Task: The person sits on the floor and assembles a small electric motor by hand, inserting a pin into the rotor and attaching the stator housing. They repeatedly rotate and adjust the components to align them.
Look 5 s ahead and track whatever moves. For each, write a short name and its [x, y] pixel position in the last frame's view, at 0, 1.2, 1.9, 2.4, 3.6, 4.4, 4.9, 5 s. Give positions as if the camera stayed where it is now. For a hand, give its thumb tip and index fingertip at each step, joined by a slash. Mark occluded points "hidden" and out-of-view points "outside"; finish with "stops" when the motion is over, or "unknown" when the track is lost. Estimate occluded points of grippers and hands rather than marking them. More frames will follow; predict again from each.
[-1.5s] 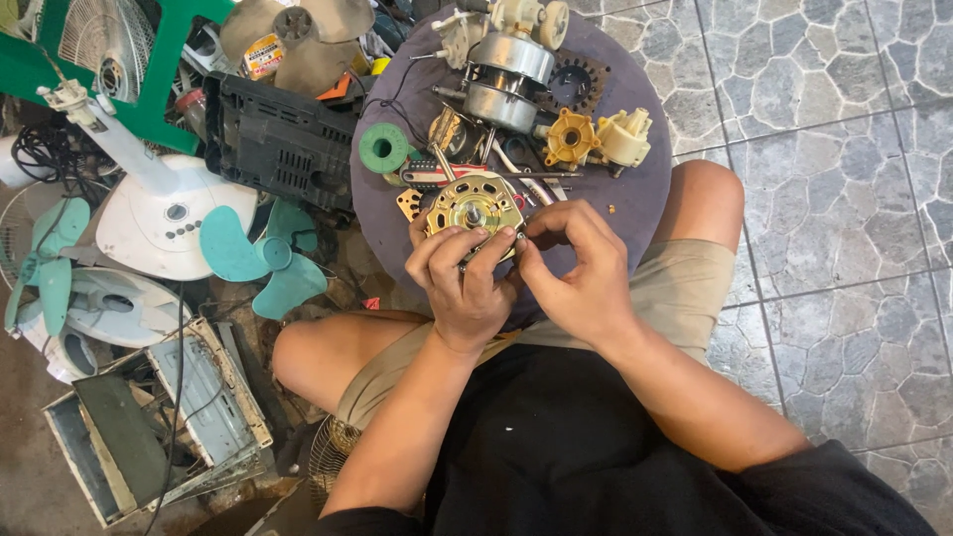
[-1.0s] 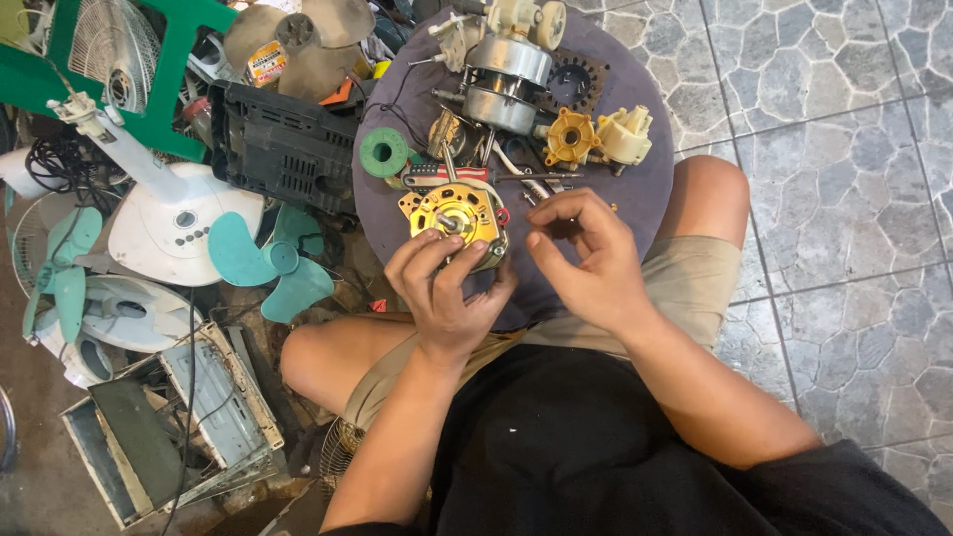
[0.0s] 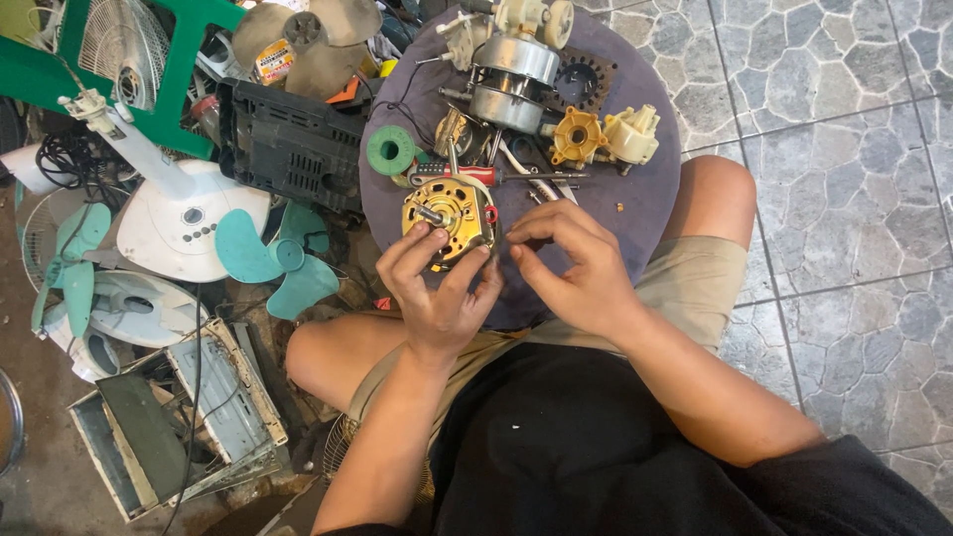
left hand: [483, 253]/[483, 249] [496, 250]/[491, 263] [510, 248]/[504, 265] [512, 241]/[502, 263] [520, 244]/[508, 261] stops
right hand: [515, 243]/[510, 237] [510, 249]/[505, 243] [518, 247]/[522, 245] stops

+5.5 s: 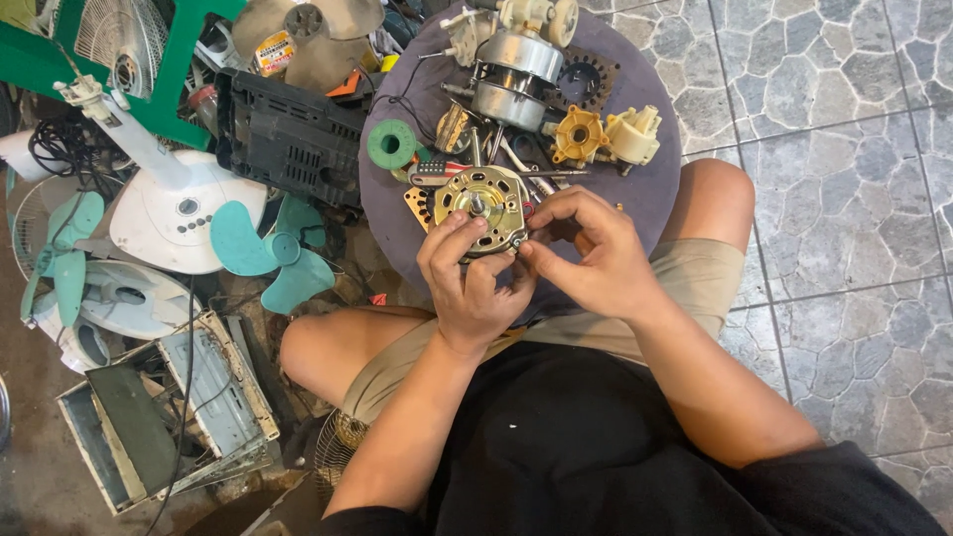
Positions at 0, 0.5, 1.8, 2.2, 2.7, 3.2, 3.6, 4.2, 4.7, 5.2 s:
left hand: [516, 242]/[505, 258] [511, 250]/[495, 272] [508, 251]/[494, 269] [513, 253]/[495, 269] [523, 264]/[507, 252] [521, 271]/[444, 227] [523, 270]/[450, 214] [506, 267]/[467, 195] [506, 269]/[458, 208] [511, 272]/[443, 211]
right hand: [524, 242]/[535, 222] [519, 258]/[533, 222] [519, 248]/[526, 222] [514, 262]/[530, 226] [519, 274]/[511, 187] [519, 281]/[514, 185] [516, 275]/[513, 184] [520, 276]/[533, 179] [532, 280]/[547, 172] [530, 280]/[541, 192]

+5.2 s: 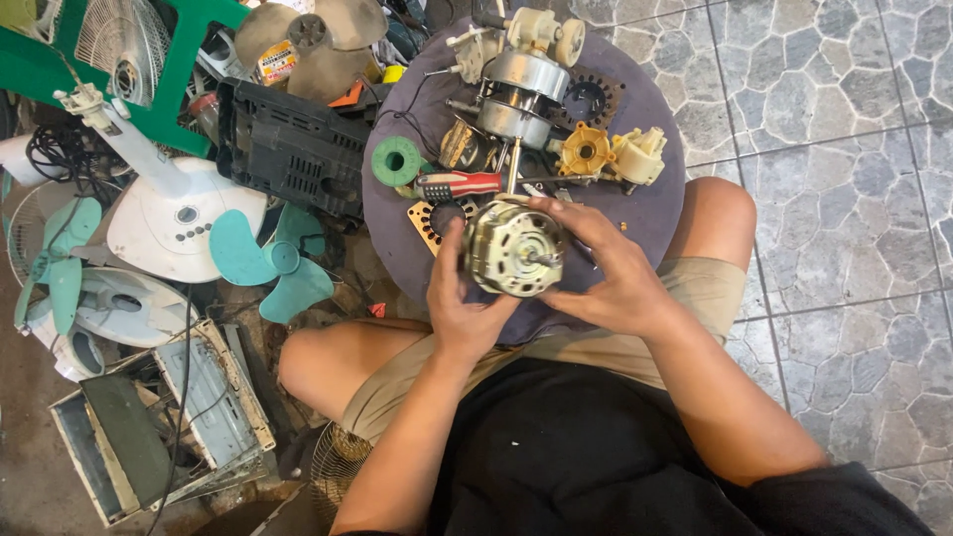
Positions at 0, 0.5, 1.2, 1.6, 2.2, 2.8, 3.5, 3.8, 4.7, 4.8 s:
left hand: [518, 281]/[451, 220] [508, 287]/[445, 217] [503, 281]/[453, 216] [502, 275]/[449, 209] [510, 277]/[443, 203] [500, 257]/[433, 204] [509, 237]/[440, 196] [505, 249]/[444, 211] [489, 249]/[437, 219] [489, 250]/[438, 219]
right hand: [539, 291]/[552, 204] [499, 288]/[525, 175] [512, 267]/[529, 204] [510, 258]/[534, 207] [505, 261]/[524, 238] [518, 251]/[524, 239] [524, 237]/[529, 229] [525, 241]/[535, 237] [506, 243]/[521, 244] [507, 241]/[520, 236]

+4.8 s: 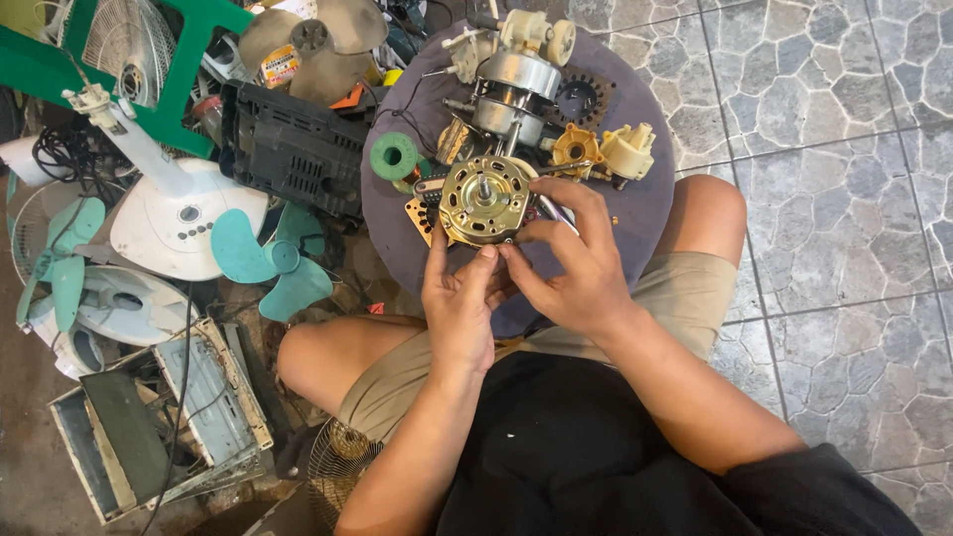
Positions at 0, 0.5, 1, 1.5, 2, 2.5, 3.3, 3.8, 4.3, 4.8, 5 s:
right hand: [509, 239]/[521, 233] [516, 239]/[507, 217] [516, 240]/[507, 219] [513, 249]/[531, 235] [510, 247]/[519, 247] [516, 253]/[514, 252] [513, 266]/[501, 265] [560, 236]/[561, 229] [523, 251]/[517, 258] [518, 255]/[512, 261] [519, 258]/[511, 264]

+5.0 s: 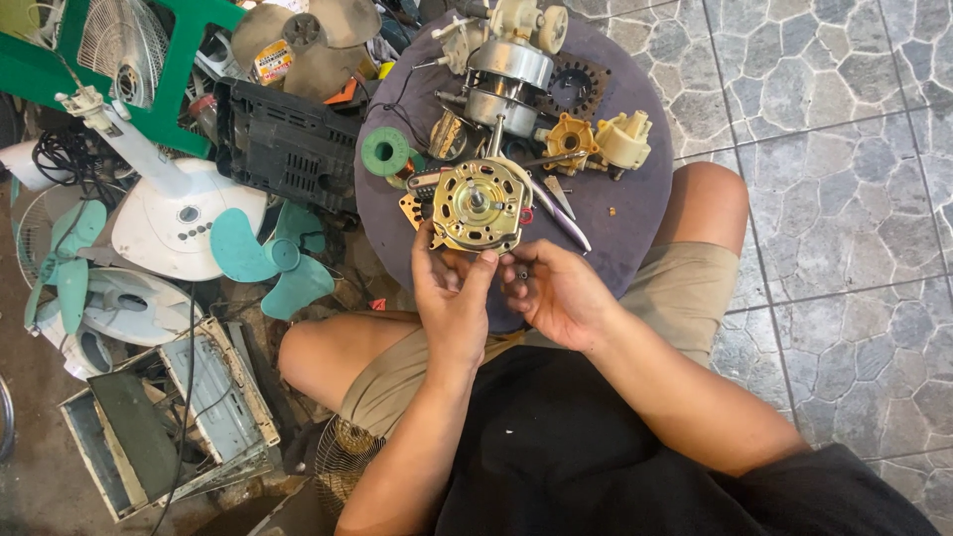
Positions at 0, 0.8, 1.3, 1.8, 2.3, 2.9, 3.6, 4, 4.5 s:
left hand: [487, 255]/[430, 221] [493, 248]/[426, 203] [493, 245]/[431, 199] [491, 245]/[431, 202] [478, 260]/[420, 214] [460, 266]/[404, 213] [486, 269]/[430, 239] [491, 272]/[473, 271] [506, 271]/[495, 270]
right hand: [514, 250]/[507, 257] [531, 228]/[529, 228] [513, 239]/[516, 235] [516, 249]/[525, 235] [512, 253]/[517, 211] [494, 265]/[489, 219] [503, 263]/[491, 217] [506, 269]/[501, 227] [547, 238]/[539, 219]

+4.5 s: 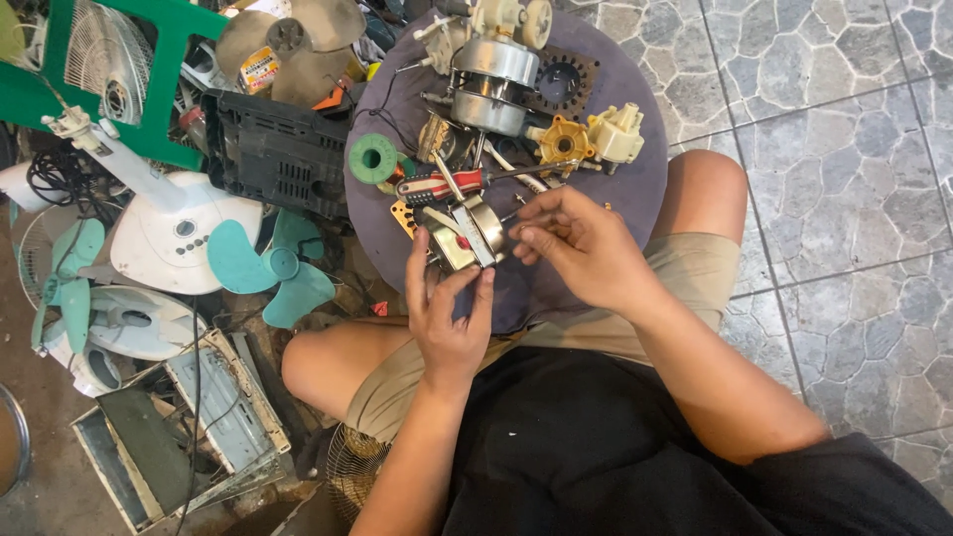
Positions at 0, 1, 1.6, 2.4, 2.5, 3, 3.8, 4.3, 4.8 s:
left hand: [489, 269]/[477, 269] [495, 251]/[483, 254] [502, 251]/[485, 253] [484, 257]/[459, 262] stops
right hand: [529, 232]/[519, 214] [510, 240]/[503, 228] [514, 230]/[509, 223] [493, 247]/[491, 236] [492, 248]/[492, 241] [485, 246]/[485, 226] [488, 239]/[479, 226] stops

